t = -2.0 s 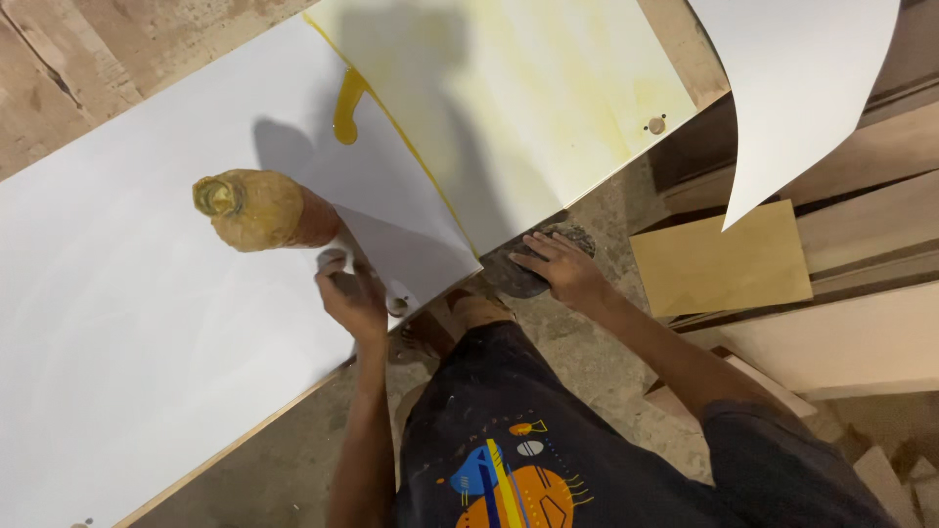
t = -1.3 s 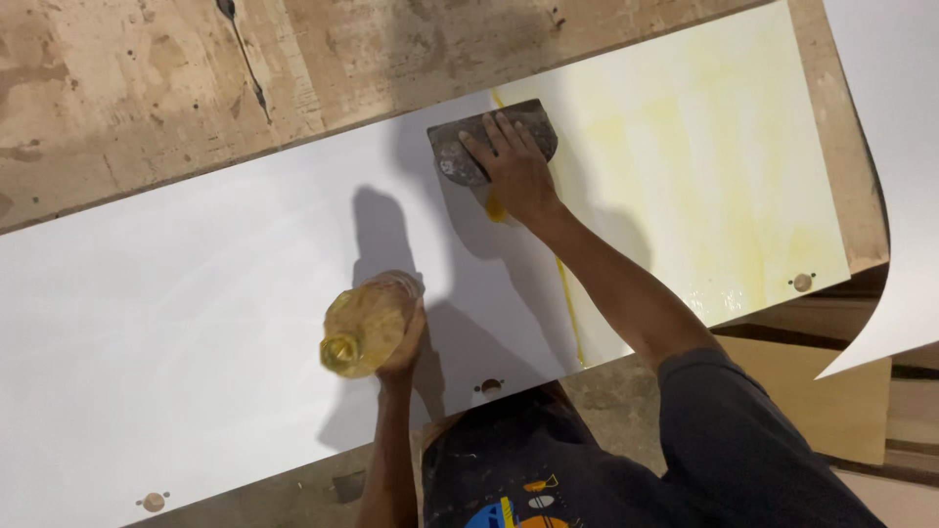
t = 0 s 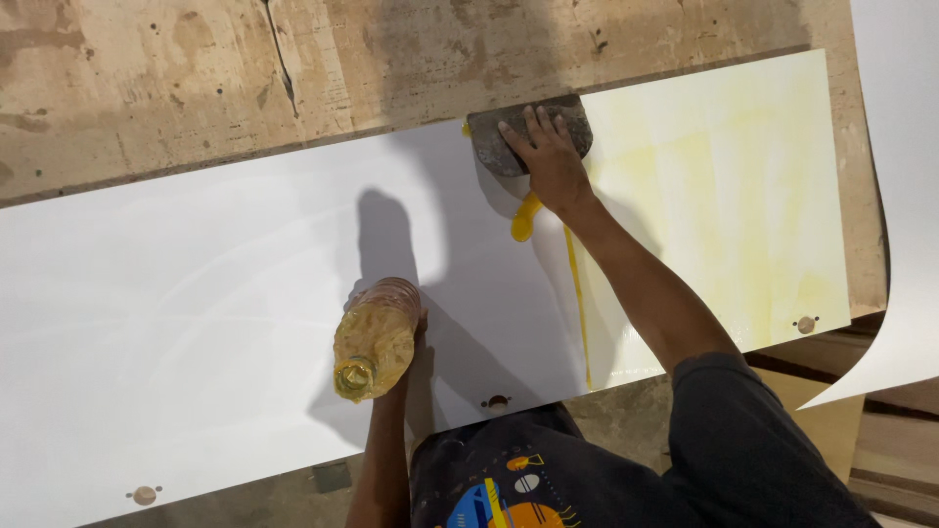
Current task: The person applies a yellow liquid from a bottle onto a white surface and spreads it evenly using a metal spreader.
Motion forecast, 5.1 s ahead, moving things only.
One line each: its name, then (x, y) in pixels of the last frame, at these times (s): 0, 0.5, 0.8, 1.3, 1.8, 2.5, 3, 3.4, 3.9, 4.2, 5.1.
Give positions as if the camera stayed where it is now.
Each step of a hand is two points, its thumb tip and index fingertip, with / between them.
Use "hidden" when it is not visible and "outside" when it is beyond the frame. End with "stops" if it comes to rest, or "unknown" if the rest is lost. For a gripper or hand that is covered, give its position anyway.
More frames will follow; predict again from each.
plastic glue bottle: (377, 334) (378, 336) (369, 336) (353, 295) (333, 357) (354, 387) (354, 390) (350, 389) (346, 367) (348, 343) (321, 380)
metal spreader: (530, 133) (537, 138) (544, 152) (573, 389) (567, 428) (459, 150) (466, 149) (469, 151) (509, 354) (513, 364) (531, 366)
left hand: (412, 317)/(351, 313) (414, 313)/(354, 311) (422, 313)/(365, 304) (427, 324)/(380, 306) (405, 372)/(352, 363) (371, 358)/(317, 367) (370, 353)/(317, 365) (369, 351)/(318, 364) (390, 353)/(343, 357) (390, 363)/(351, 359) (375, 385)/(333, 377)
right hand: (539, 163)/(502, 123) (546, 165)/(509, 132) (549, 179)/(515, 146) (580, 413)/(551, 386) (614, 459)/(566, 416) (460, 165)/(426, 139) (478, 170)/(435, 138) (483, 176)/(439, 144) (514, 381)/(478, 347) (520, 388)/(485, 354) (535, 394)/(503, 368)

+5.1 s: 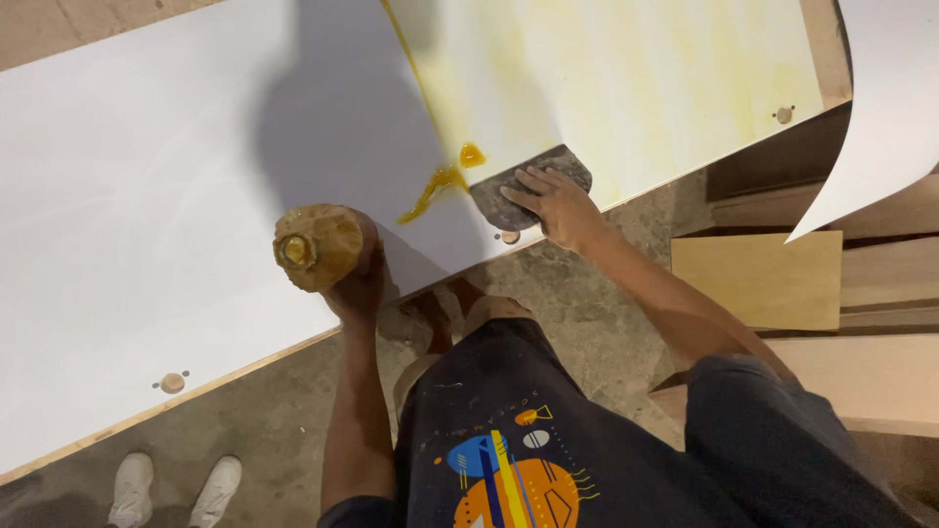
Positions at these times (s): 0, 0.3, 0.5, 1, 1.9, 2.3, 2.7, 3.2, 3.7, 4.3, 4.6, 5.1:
plastic glue bottle: (324, 246) (328, 241) (327, 240) (328, 230) (324, 236) (323, 232) (318, 242) (314, 241) (324, 236) (324, 231) (317, 234) (307, 266)
metal spreader: (530, 186) (554, 207) (520, 188) (525, 273) (538, 264) (552, 239) (555, 212) (582, 222) (495, 191) (479, 233) (455, 265) (377, 50)
left hand: (380, 247)/(335, 242) (380, 244)/(329, 240) (381, 241)/(332, 239) (379, 240)/(336, 238) (380, 241)/(325, 233) (380, 240)/(319, 231) (382, 241)/(345, 246) (385, 233)/(353, 258) (377, 237)/(338, 240) (381, 241)/(333, 235) (373, 246)/(329, 240) (354, 260)/(327, 262)
right hand: (538, 216)/(504, 195) (560, 226)/(531, 202) (547, 217)/(524, 186) (551, 292)/(517, 273) (553, 292)/(513, 272) (596, 256)/(551, 234) (562, 238)/(529, 214) (597, 249)/(558, 229) (533, 218)/(501, 188) (476, 271)/(472, 227) (475, 294)/(465, 270) (421, 71)/(383, 47)

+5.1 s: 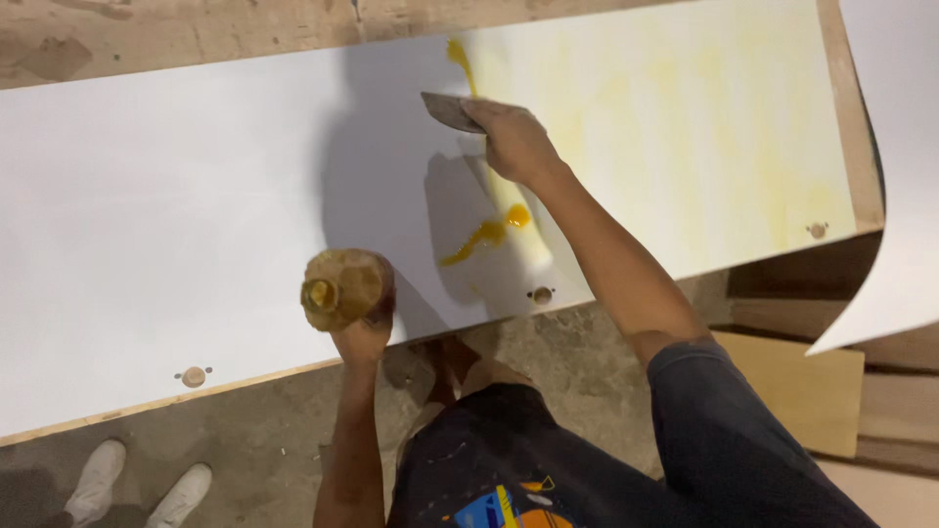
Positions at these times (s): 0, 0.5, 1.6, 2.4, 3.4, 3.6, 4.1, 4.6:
plastic glue bottle: (348, 289) (354, 313) (358, 304) (340, 254) (344, 251) (332, 248) (296, 283) (274, 296)
metal spreader: (458, 111) (459, 56) (473, 100) (465, 312) (493, 327) (478, 349) (392, 180) (383, 258)
left hand: (392, 291)/(366, 289) (381, 281)/(326, 274) (383, 270)/(326, 268) (383, 290)/(340, 278) (380, 288)/(335, 281) (368, 284)/(326, 280) (333, 292)/(307, 283) (323, 305)/(310, 297)
right hand: (492, 135)/(463, 110) (463, 74)/(437, 48) (477, 117)/(452, 96) (461, 326)/(441, 302) (503, 357)/(479, 321) (508, 374)/(471, 345) (388, 209)/(361, 171) (408, 279)/(383, 255)

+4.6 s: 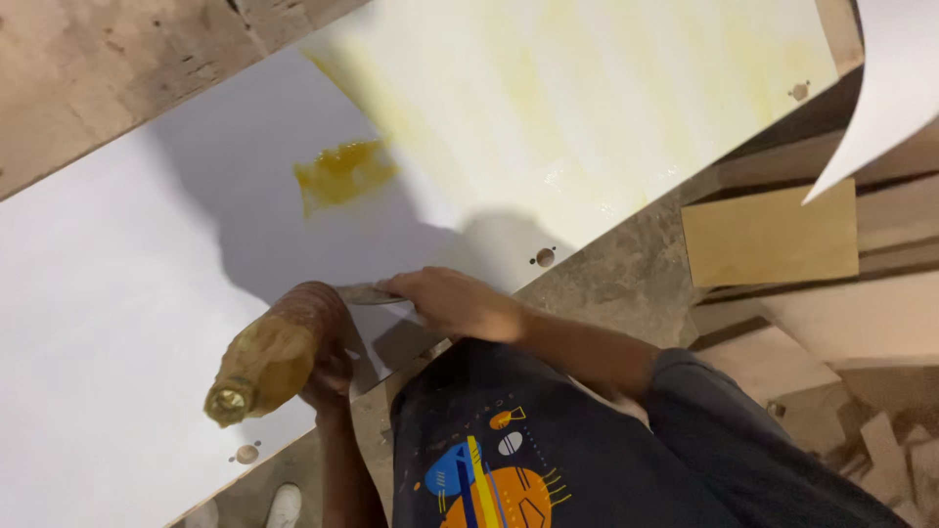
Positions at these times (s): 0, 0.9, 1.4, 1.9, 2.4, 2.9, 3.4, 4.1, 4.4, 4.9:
plastic glue bottle: (282, 349) (230, 349) (243, 344) (259, 338) (247, 351) (272, 349) (272, 361) (286, 365) (259, 360) (237, 318)
metal spreader: (376, 293) (502, 278) (523, 288) (551, 305) (423, 172) (360, 184) (312, 68) (323, 79) (383, 190) (483, 337)
left hand: (332, 338)/(316, 336) (327, 326)/(286, 330) (328, 321)/(292, 323) (325, 320)/(314, 329) (272, 338)/(266, 317) (292, 309)/(277, 309) (293, 303)/(285, 291) (282, 340)/(275, 311) (277, 346)/(282, 317) (319, 310)/(278, 317)
right hand: (408, 305)/(374, 289) (509, 297)/(480, 259) (518, 311)/(496, 281) (553, 337)/(530, 310) (456, 208)/(443, 197) (368, 194)/(339, 195) (317, 86)/(279, 61) (334, 102)/(291, 76) (399, 215)/(356, 193) (499, 359)/(457, 340)

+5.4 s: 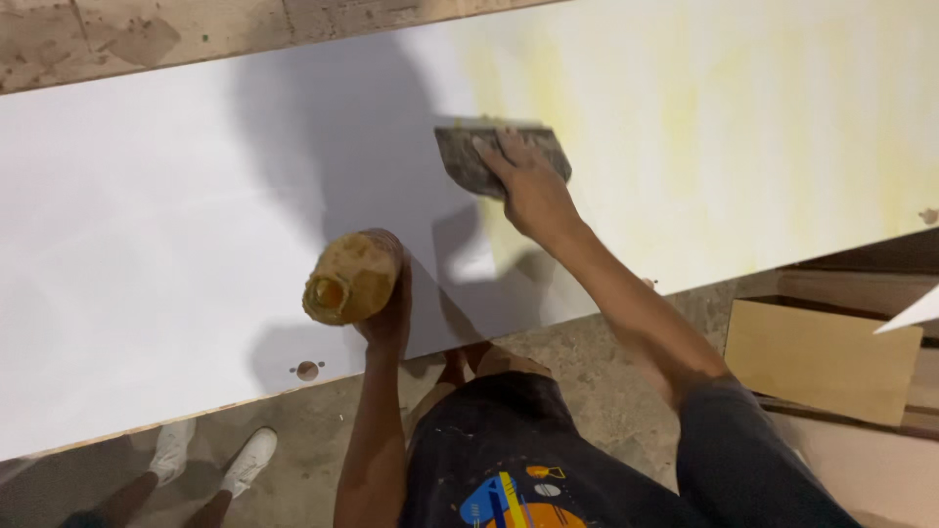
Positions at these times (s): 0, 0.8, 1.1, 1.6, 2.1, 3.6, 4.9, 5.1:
plastic glue bottle: (355, 276) (368, 306) (368, 303) (351, 257) (329, 267) (331, 298) (289, 274) (278, 291)
metal spreader: (502, 158) (450, 59) (454, 60) (509, 304) (505, 404) (399, 70) (451, 355) (429, 286)
left hand: (407, 267)/(342, 258) (379, 277)/(321, 280) (378, 275)/(323, 280) (405, 274)/(356, 270) (382, 287)/(334, 285) (286, 291)/(293, 270) (337, 289)/(236, 244) (323, 302)/(281, 208)
right hand: (510, 186)/(477, 149) (462, 82)/(421, 47) (465, 89)/(426, 48) (512, 326)/(484, 301) (534, 419)/(507, 396) (390, 100)/(372, 58) (473, 379)/(450, 371) (432, 320)/(440, 286)

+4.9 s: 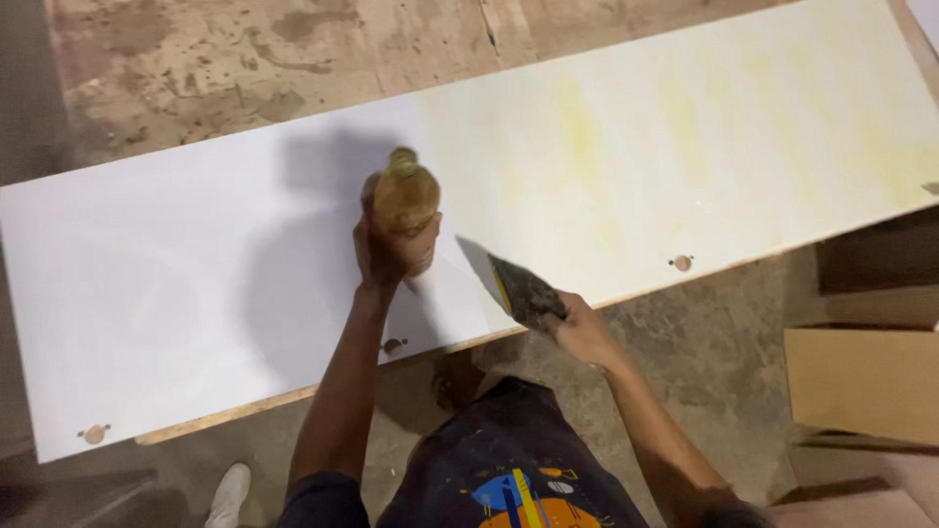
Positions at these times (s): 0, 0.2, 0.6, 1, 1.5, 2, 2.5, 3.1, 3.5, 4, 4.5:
plastic glue bottle: (406, 208) (397, 221) (312, 178) (279, 101) (271, 92) (81, 195) (57, 181) (59, 43) (126, 79) (112, 80) (112, 80)
metal spreader: (527, 293) (501, 244) (480, 257) (444, 248) (434, 252) (322, 201) (172, 155) (282, 207) (352, 137) (411, 125) (406, 109)
left hand: (440, 221)/(376, 178) (432, 226)/(402, 159) (358, 194)/(366, 132) (322, 138)/(337, 100) (323, 122)/(343, 70) (129, 206)/(141, 173) (92, 208)/(79, 146) (109, 62)/(44, 40) (178, 101)/(74, 77) (338, 259)/(300, 235) (342, 260)/(305, 239)
right hand: (548, 313)/(527, 307) (508, 267)/(509, 249) (486, 262)/(490, 255) (457, 232)/(448, 241) (450, 241)/(442, 248) (314, 198)/(331, 195) (194, 170)/(191, 177) (282, 208)/(291, 204) (383, 155)/(349, 126) (417, 136)/(397, 120) (413, 127)/(390, 103)

